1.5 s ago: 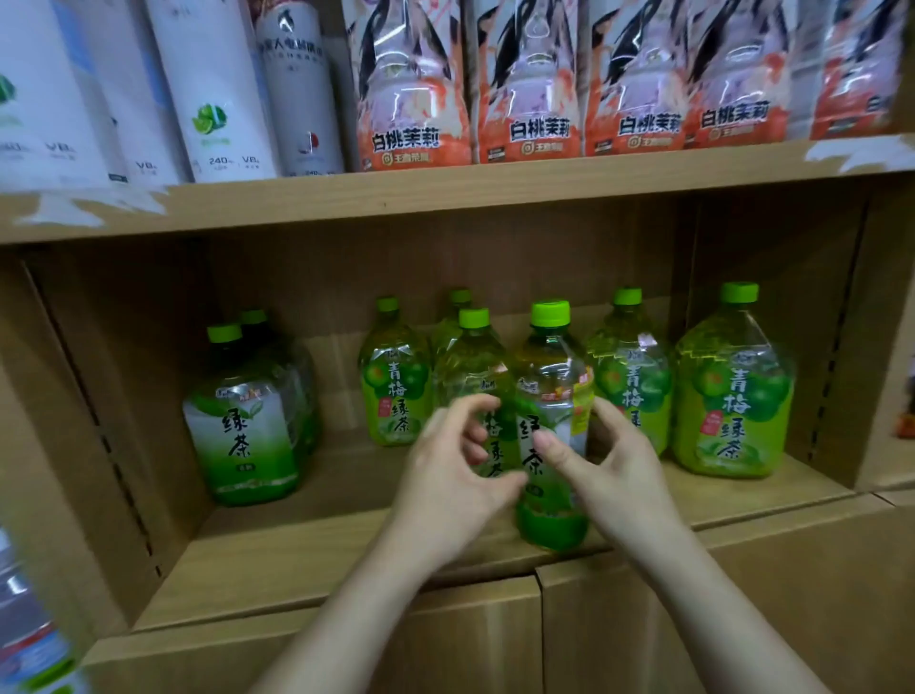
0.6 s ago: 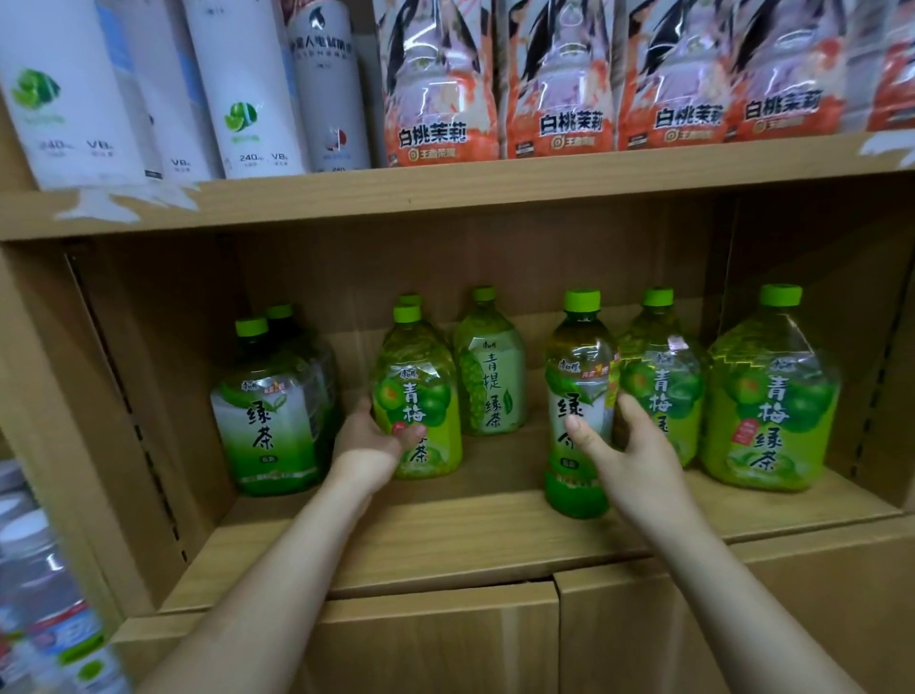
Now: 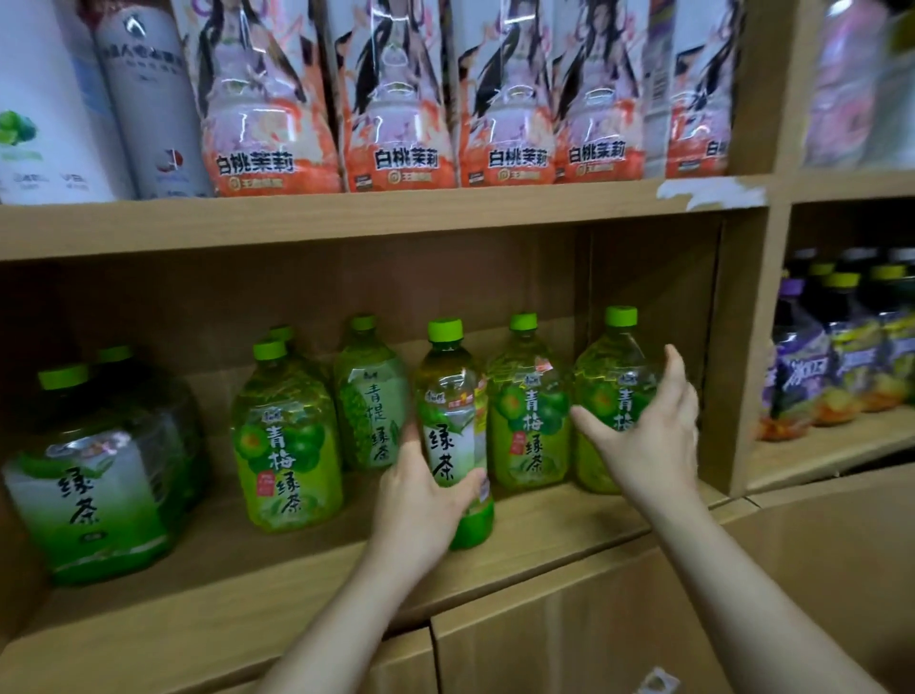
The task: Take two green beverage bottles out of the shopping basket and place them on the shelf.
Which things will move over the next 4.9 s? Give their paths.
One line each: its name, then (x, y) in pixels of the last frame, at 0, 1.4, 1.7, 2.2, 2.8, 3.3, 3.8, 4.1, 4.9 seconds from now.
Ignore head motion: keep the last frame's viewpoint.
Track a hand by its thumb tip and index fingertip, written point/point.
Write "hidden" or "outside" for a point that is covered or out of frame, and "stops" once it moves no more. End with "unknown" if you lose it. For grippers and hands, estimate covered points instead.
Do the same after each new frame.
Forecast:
slim green tea bottle with white-green label: (453, 434) (595, 418) (598, 411) (604, 406) (609, 405) (609, 405) (609, 405) (609, 405) (573, 355)
large green plum tea bottle: (526, 405) (452, 382) (443, 378) stops
large green plum tea bottle: (615, 401) (615, 401) (615, 401) (549, 386) (475, 420) (392, 417) (385, 417) stops
left hand: (489, 472)/(442, 424) (474, 387)/(426, 324) (523, 377)/(488, 324) (575, 398)/(516, 335) (319, 454)/(224, 386) (324, 469)/(243, 402) (326, 457)/(228, 390) (478, 449)/(494, 428) (587, 388)/(557, 375)
right hand: (572, 408)/(664, 345) (558, 430)/(611, 362) (561, 427)/(590, 388) (572, 416)/(606, 380) (452, 451)/(514, 367) (387, 445)/(419, 365) (404, 467)/(431, 374) (593, 421)/(607, 371) (643, 437)/(653, 392)

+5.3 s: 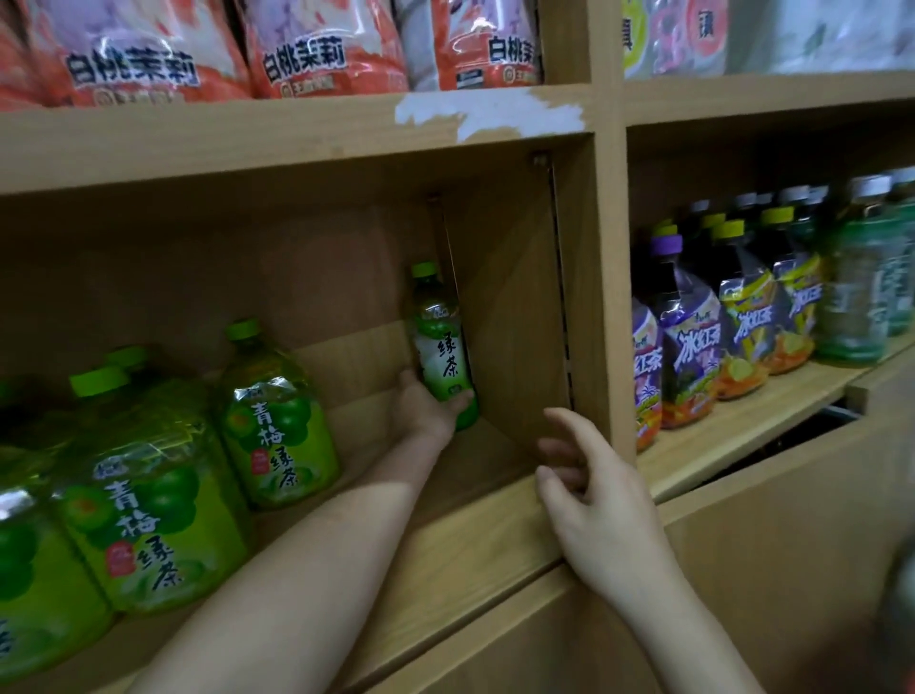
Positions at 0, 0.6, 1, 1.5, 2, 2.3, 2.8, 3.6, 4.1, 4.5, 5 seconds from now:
slim green tea bottle with white-green label: (442, 348) (433, 330) stops
large green plum tea bottle: hidden outside outside outside outside outside outside outside outside (823, 567) (477, 519)
slim green tea bottle with white-green label: hidden hidden hidden hidden hidden hidden outside outside outside (470, 535) (378, 433)
left hand: (473, 391)/(427, 379) outside outside outside outside outside outside outside outside (510, 495)/(448, 414) (397, 414)/(347, 367)
right hand: (537, 468)/(539, 406) outside unknown

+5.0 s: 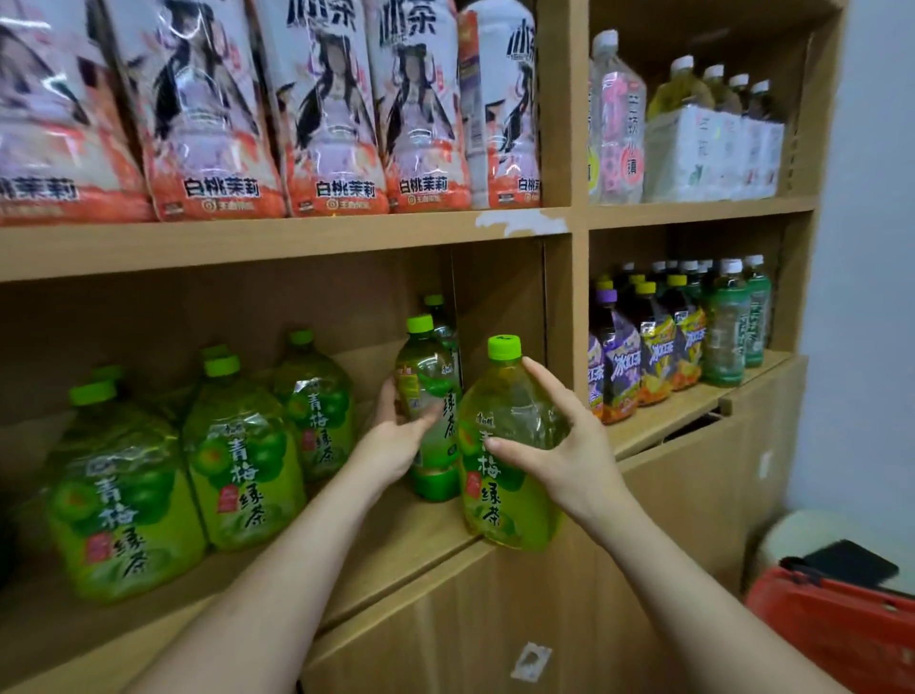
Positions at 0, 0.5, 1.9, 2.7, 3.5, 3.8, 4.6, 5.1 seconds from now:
large green plum tea bottle: (509, 446) (495, 436) (337, 433) (336, 425) stops
left hand: (445, 397)/(400, 370) (485, 472)/(458, 398) (259, 512)/(273, 425) (394, 468)/(401, 442) outside outside outside outside
right hand: (487, 449)/(517, 362) (460, 430)/(533, 367) (322, 441)/(378, 401) (450, 481)/(432, 454) outside outside outside outside

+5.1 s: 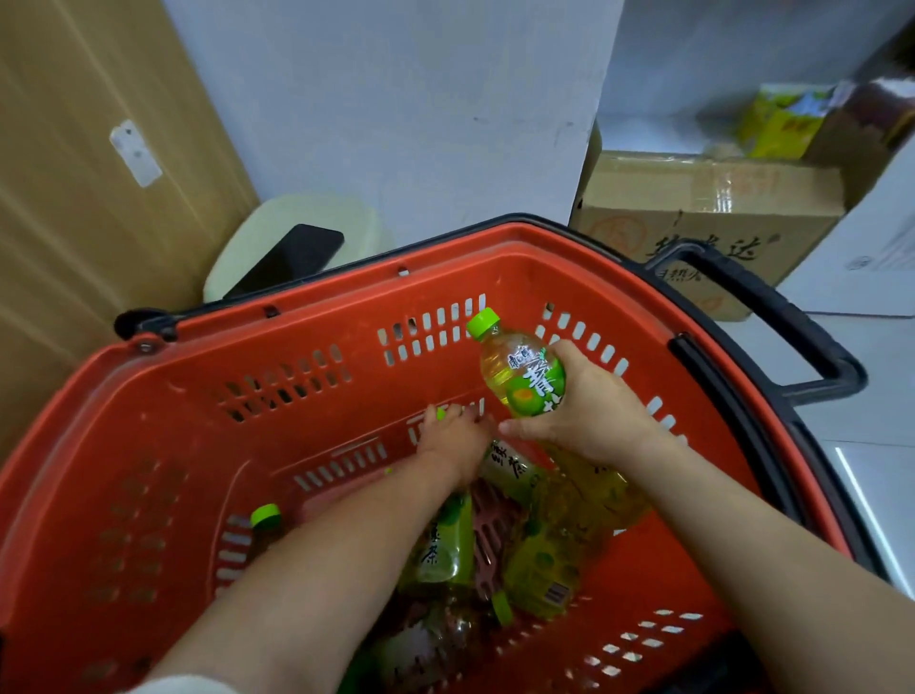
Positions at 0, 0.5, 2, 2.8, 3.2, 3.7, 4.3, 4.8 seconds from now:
slim green tea bottle with white-green label: (503, 465) (420, 422) hidden hidden hidden hidden hidden hidden
slim green tea bottle with white-green label: (279, 551) (279, 551) (279, 551) (279, 551) (279, 551) (300, 626) hidden hidden
left hand: (483, 464)/(484, 420) (401, 461)/(379, 391) unknown

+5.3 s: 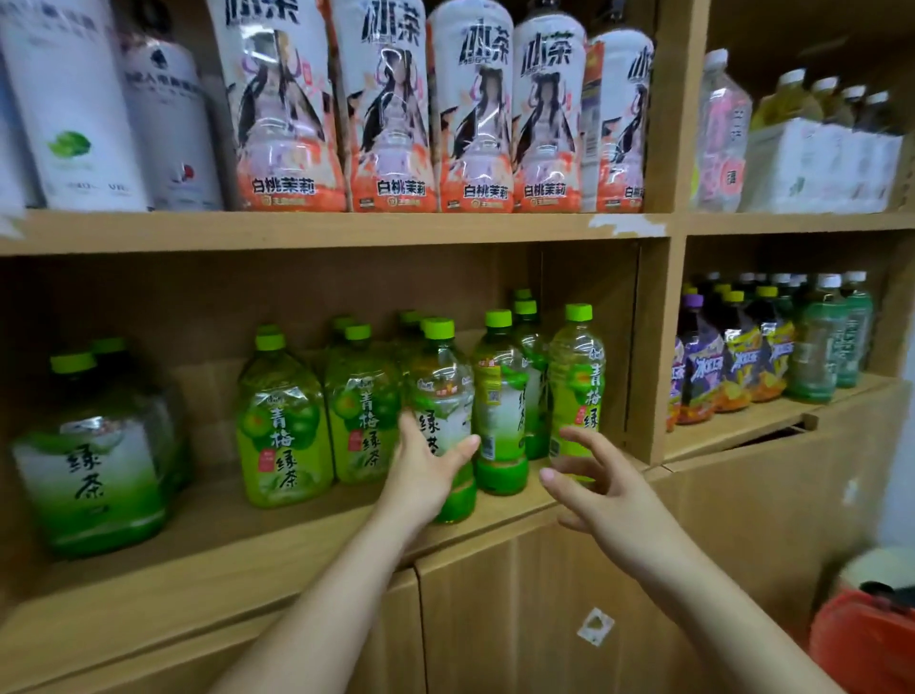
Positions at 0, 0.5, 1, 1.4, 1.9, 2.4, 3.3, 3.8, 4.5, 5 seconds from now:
slim green tea bottle with white-green label: (530, 379) (530, 379) (530, 379) (530, 379) (530, 379) (534, 364) (489, 353) (504, 331) stops
slim green plum tea bottle: (576, 391) (576, 391) (514, 414) (470, 423) (460, 425) (460, 425) (460, 425) (460, 425) (490, 422) (567, 393)
slim green tea bottle with white-green label: (500, 405) (500, 405) (486, 383) (433, 388) (421, 399) stops
slim green tea bottle with white-green label: (442, 422) (446, 417) (444, 419) (401, 433) (393, 436) (393, 436) (393, 436) (393, 436) (394, 440) (527, 400)
left hand: (482, 430)/(416, 401) (487, 439)/(426, 405) (488, 450)/(453, 414) (449, 458)/(410, 419) (405, 418)/(372, 358) (563, 407)/(525, 370) (496, 373)/(480, 370) (595, 389)/(605, 347) (435, 470)/(393, 430) (570, 421)/(509, 383)
right hand: (539, 473)/(550, 425) (544, 415)/(605, 364) (475, 450)/(485, 413) (435, 461)/(453, 419) (517, 411)/(530, 369) (534, 425)/(549, 384) (566, 408)/(571, 377) (574, 398)/(567, 374) (465, 471)/(496, 415) (545, 428)/(572, 388)

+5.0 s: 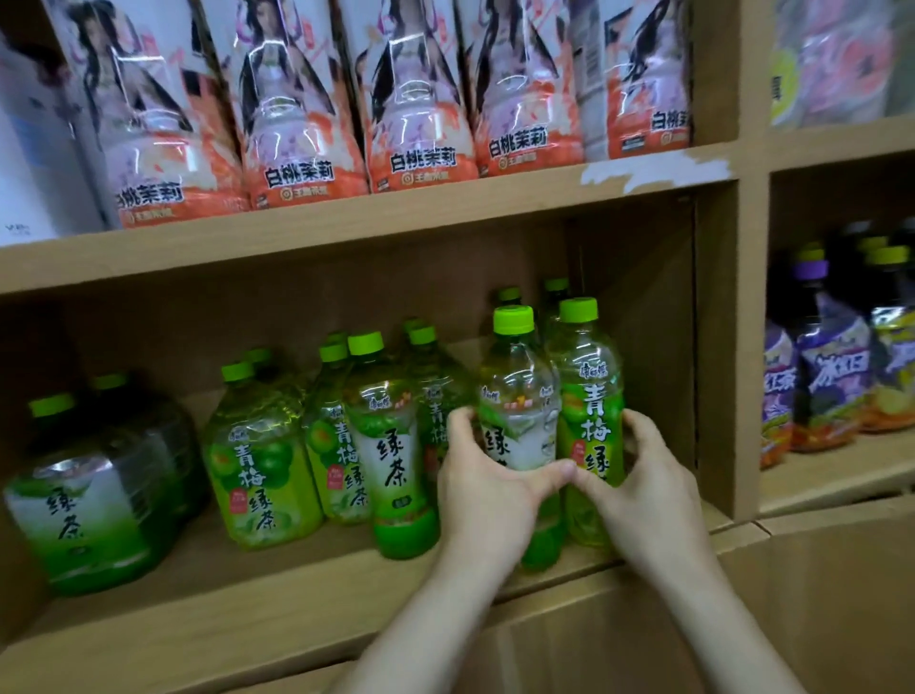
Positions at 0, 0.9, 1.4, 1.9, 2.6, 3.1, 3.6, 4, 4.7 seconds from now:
slim green plum tea bottle: (589, 422) (600, 387) (587, 365) (589, 367) (576, 361) stops
slim green tea bottle with white-green label: (389, 446) (389, 446) (389, 446) (389, 446) (379, 447) (473, 451) (624, 399) (618, 379) (619, 405)
slim green tea bottle with white-green label: (520, 436) (540, 390) (539, 376) stops
left hand: (584, 467)/(501, 411) (565, 417)/(507, 377) (546, 414)/(503, 360) (546, 416)/(506, 362) (363, 462)/(330, 433) (475, 499)/(452, 470) (627, 446)/(590, 414) (628, 412)/(596, 413) outside
right hand: (558, 470)/(602, 412) (593, 431)/(633, 389) (591, 391)/(607, 365) (616, 425)/(615, 397) (376, 506)/(403, 439) (465, 508)/(501, 456) (641, 455)/(652, 417) (695, 496)/(685, 447) unknown

